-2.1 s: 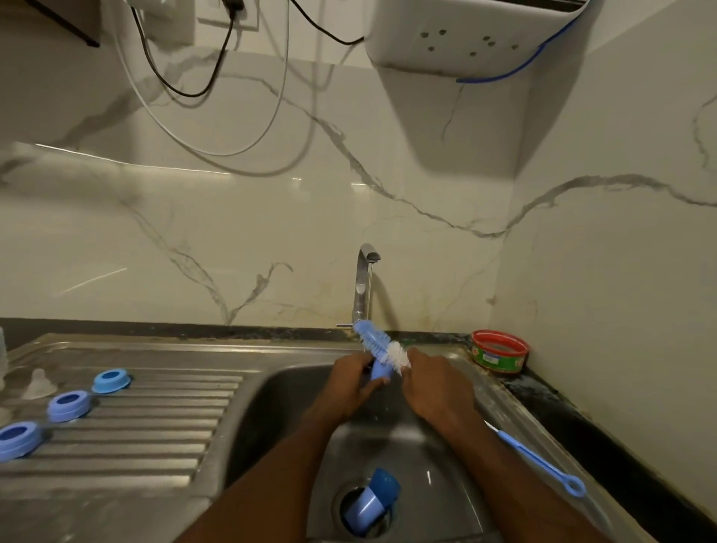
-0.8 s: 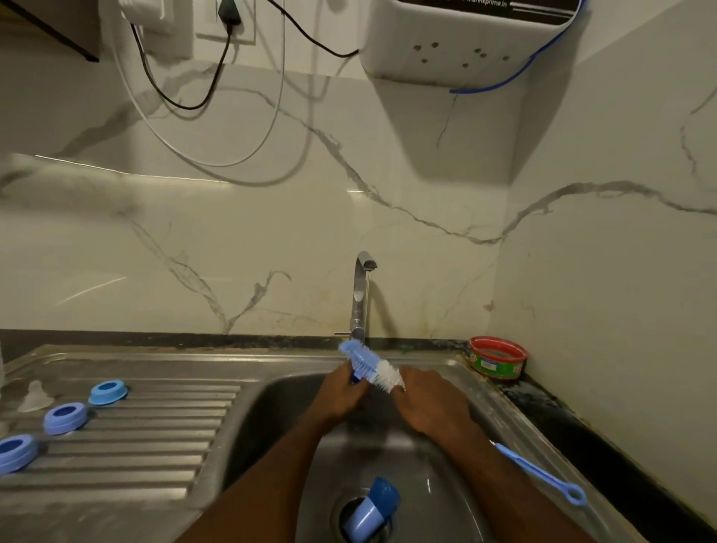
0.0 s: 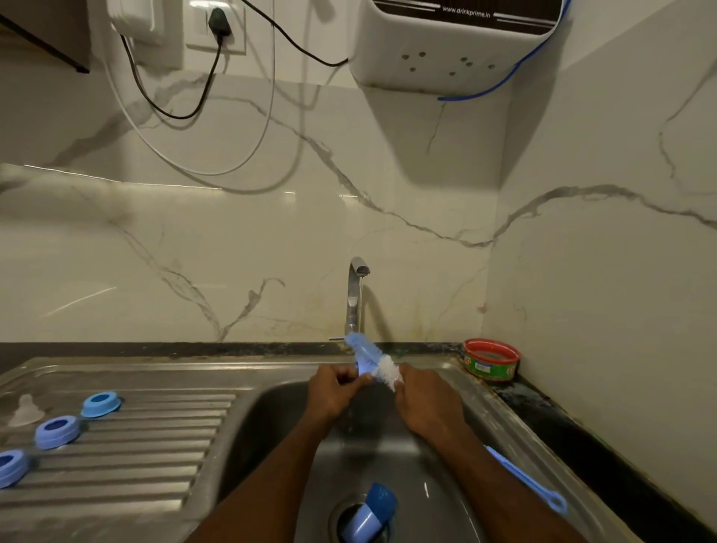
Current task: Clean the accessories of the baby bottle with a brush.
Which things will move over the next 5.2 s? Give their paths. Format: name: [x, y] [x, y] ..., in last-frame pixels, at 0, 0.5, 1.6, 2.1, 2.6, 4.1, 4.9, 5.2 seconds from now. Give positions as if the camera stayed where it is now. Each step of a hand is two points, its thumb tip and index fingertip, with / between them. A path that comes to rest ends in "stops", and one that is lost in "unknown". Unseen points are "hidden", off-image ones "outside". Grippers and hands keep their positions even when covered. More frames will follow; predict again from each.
blue and white bottle brush: [388, 371] [377, 366] [388, 338] [378, 349] [378, 363] [395, 374] [397, 366] [414, 362]
light blue bottle cap: [365, 365] [371, 358] [359, 335] [361, 329] [348, 336] [370, 369] [365, 373] [363, 366]
left hand: [371, 378]/[366, 379] [362, 362]/[367, 373] [357, 351]/[364, 356] [360, 351]/[368, 353] [336, 348]/[346, 345] [363, 378]/[371, 376] [377, 380]/[361, 374] [378, 377]/[363, 354]
right hand: [395, 383]/[401, 368] [386, 386]/[389, 369] [393, 343]/[388, 354] [379, 351]/[366, 363] [383, 361]/[379, 373] [405, 378]/[410, 380] [404, 368]/[414, 363] [425, 367]/[431, 370]

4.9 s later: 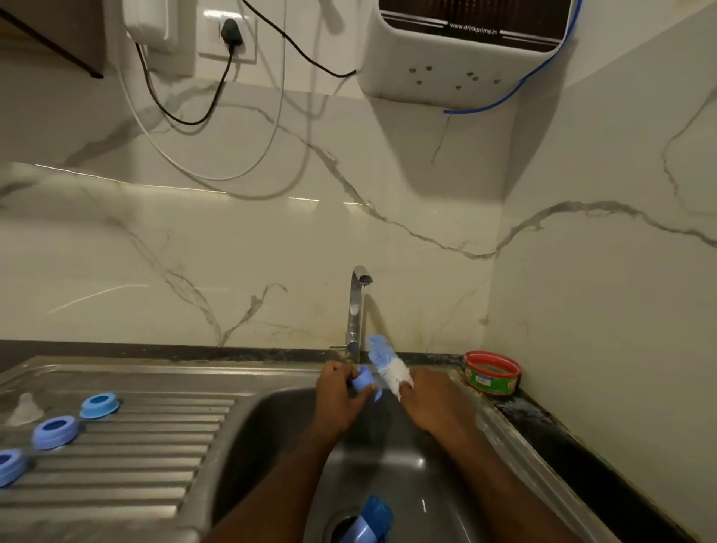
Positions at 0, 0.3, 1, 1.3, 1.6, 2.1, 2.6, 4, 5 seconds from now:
blue and white bottle brush: [397, 375] [414, 372] [421, 395] [402, 402] [400, 386] [396, 389] [389, 391] [426, 382] [400, 380]
light blue bottle cap: [364, 382] [362, 375] [357, 387] [359, 398] [372, 389] [368, 392] [361, 394] [353, 392] [363, 385]
left hand: [376, 389]/[360, 383] [377, 386]/[363, 362] [363, 399]/[361, 378] [368, 411]/[365, 385] [375, 421]/[377, 380] [372, 424]/[371, 381] [380, 421]/[365, 383] [361, 404]/[347, 383] [375, 399]/[361, 374]
right hand: [404, 377]/[413, 372] [424, 377]/[431, 380] [426, 394]/[432, 380] [410, 397]/[409, 381] [410, 384]/[416, 375] [407, 387]/[414, 377] [399, 389]/[408, 383] [433, 380]/[441, 372] [414, 384]/[415, 382]

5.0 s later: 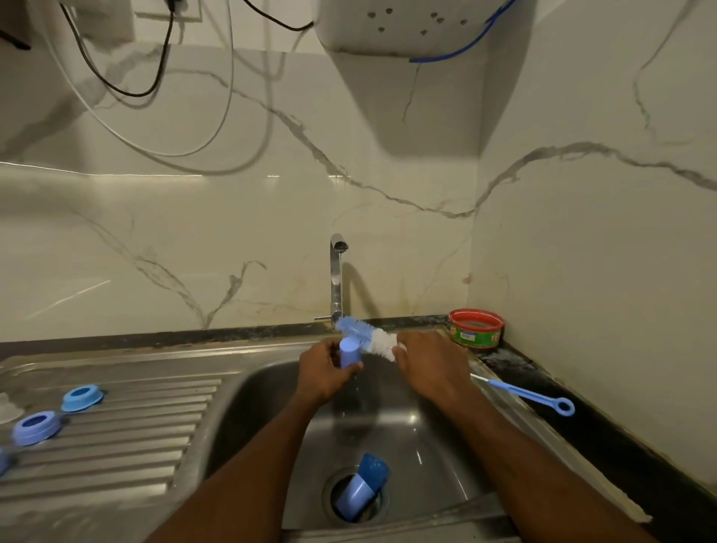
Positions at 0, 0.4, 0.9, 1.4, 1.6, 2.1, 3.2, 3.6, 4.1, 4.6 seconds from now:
blue and white bottle brush: [384, 344] [402, 350] [386, 362] [388, 362] [395, 365] [395, 380] [392, 368] [393, 381] [393, 396] [403, 381]
light blue bottle cap: [350, 353] [335, 349] [346, 367] [362, 365] [348, 361] [339, 378] [337, 356] [341, 385] [340, 374] [338, 359]
left hand: [362, 365]/[347, 343] [348, 351]/[331, 338] [359, 376]/[359, 354] [364, 389]/[364, 355] [356, 371]/[353, 353] [346, 386]/[333, 365] [340, 366]/[325, 343] [351, 386]/[328, 376] [349, 386]/[331, 371] [344, 375]/[331, 348]
right hand: [398, 346]/[399, 345] [411, 349]/[415, 347] [394, 355]/[401, 350] [397, 355]/[407, 349] [406, 359]/[417, 356] [407, 370]/[412, 364] [402, 366]/[412, 364] [404, 378]/[412, 373] [403, 396]/[414, 402] [415, 380]/[425, 379]

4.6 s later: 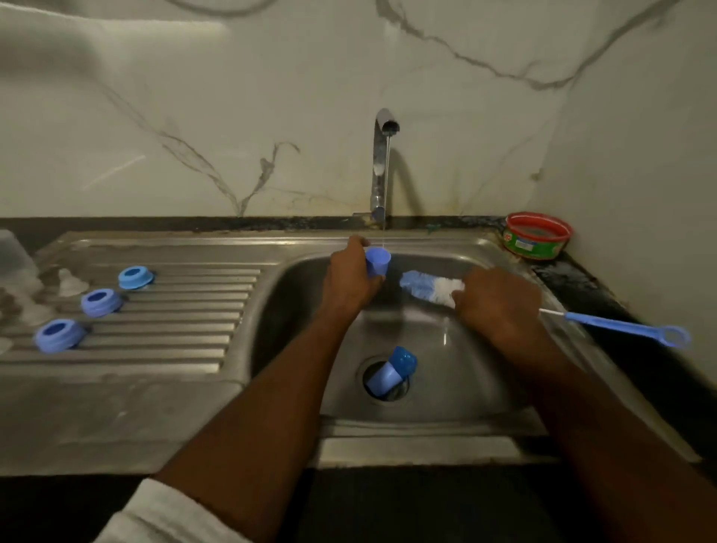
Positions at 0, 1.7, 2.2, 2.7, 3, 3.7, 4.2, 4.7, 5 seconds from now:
blue and white bottle brush: [446, 291] [430, 285] [432, 283] [435, 284] [438, 283] [447, 297] [454, 264] [437, 307] [430, 316]
light blue bottle cap: [378, 262] hidden [391, 279] [397, 279] [392, 274] [379, 295] [377, 272] [372, 259] [382, 261]
right hand: [459, 292]/[470, 291] [431, 279]/[445, 277] [434, 276]/[447, 275] [436, 277]/[453, 273] [440, 280]/[456, 275] [449, 289]/[468, 281] [456, 260]/[472, 263] [441, 300]/[454, 290] [439, 309]/[448, 296]

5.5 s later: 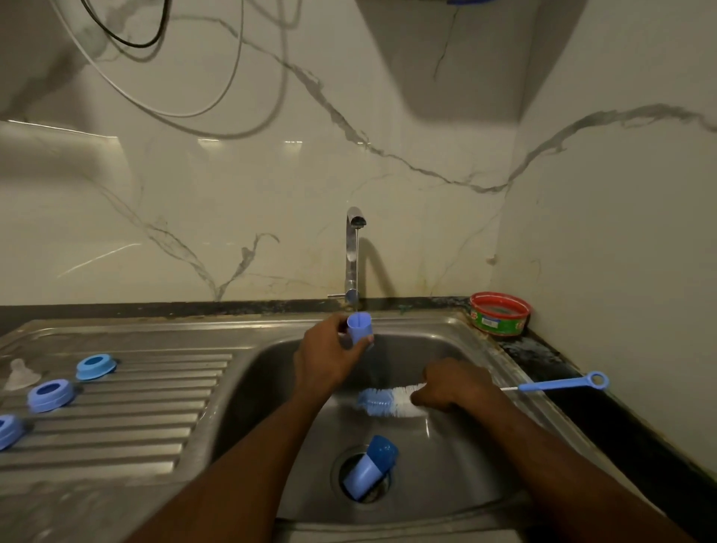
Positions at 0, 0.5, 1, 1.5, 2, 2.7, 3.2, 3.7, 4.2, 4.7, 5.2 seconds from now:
blue and white bottle brush: [407, 401] [407, 403] [406, 404] [408, 411] [407, 414] [410, 397] [398, 378] [368, 370] [126, 374] [143, 399] [293, 350]
light blue bottle cap: [360, 328] [357, 333] [360, 350] [364, 343] [361, 347] [355, 346] [326, 356] [281, 367] [39, 387] [34, 423] [34, 423]
left hand: [369, 337]/[351, 321] [365, 339]/[348, 324] [363, 356]/[352, 338] [360, 347]/[367, 320] [368, 354]/[353, 343] [361, 353]/[347, 334] [333, 362]/[322, 341] [292, 379]/[280, 353] [41, 393]/[29, 352] [37, 426]/[26, 386] [223, 352]/[218, 335]
right hand: [416, 395]/[425, 388] [415, 396]/[423, 388] [416, 399]/[426, 393] [419, 404]/[432, 406] [416, 405]/[431, 404] [420, 391]/[427, 378] [414, 372]/[417, 360] [385, 376]/[388, 363] [134, 373]/[162, 364] [165, 403]/[175, 391] [300, 364]/[319, 360]

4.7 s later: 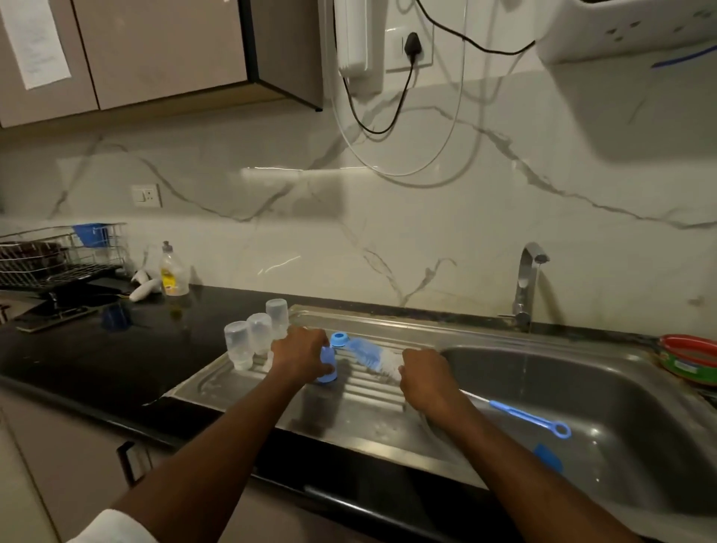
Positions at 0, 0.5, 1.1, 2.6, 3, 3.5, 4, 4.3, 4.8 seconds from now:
blue and white bottle brush: [390, 363] [484, 352] [567, 404] [564, 360] [546, 362] [560, 375] [554, 351] [547, 352] [560, 349]
dark blue translucent bottle cap: [548, 458] [548, 458] [549, 457] [536, 365] [525, 366] [531, 352] [519, 341] [518, 345] [532, 347]
left hand: [334, 365]/[327, 342] [438, 343]/[434, 331] [552, 468]/[537, 428] [545, 374]/[531, 363] [537, 374]/[525, 368] [542, 358]/[525, 361] [526, 334]/[524, 344] [530, 338]/[517, 345] [549, 359]/[533, 346]
right hand: [403, 368]/[405, 362] [490, 362]/[503, 363] [571, 407]/[583, 394] [577, 373]/[580, 357] [567, 374]/[567, 362] [569, 377]/[576, 373] [568, 370]/[575, 352] [559, 363]/[563, 357] [572, 358]/[576, 344]

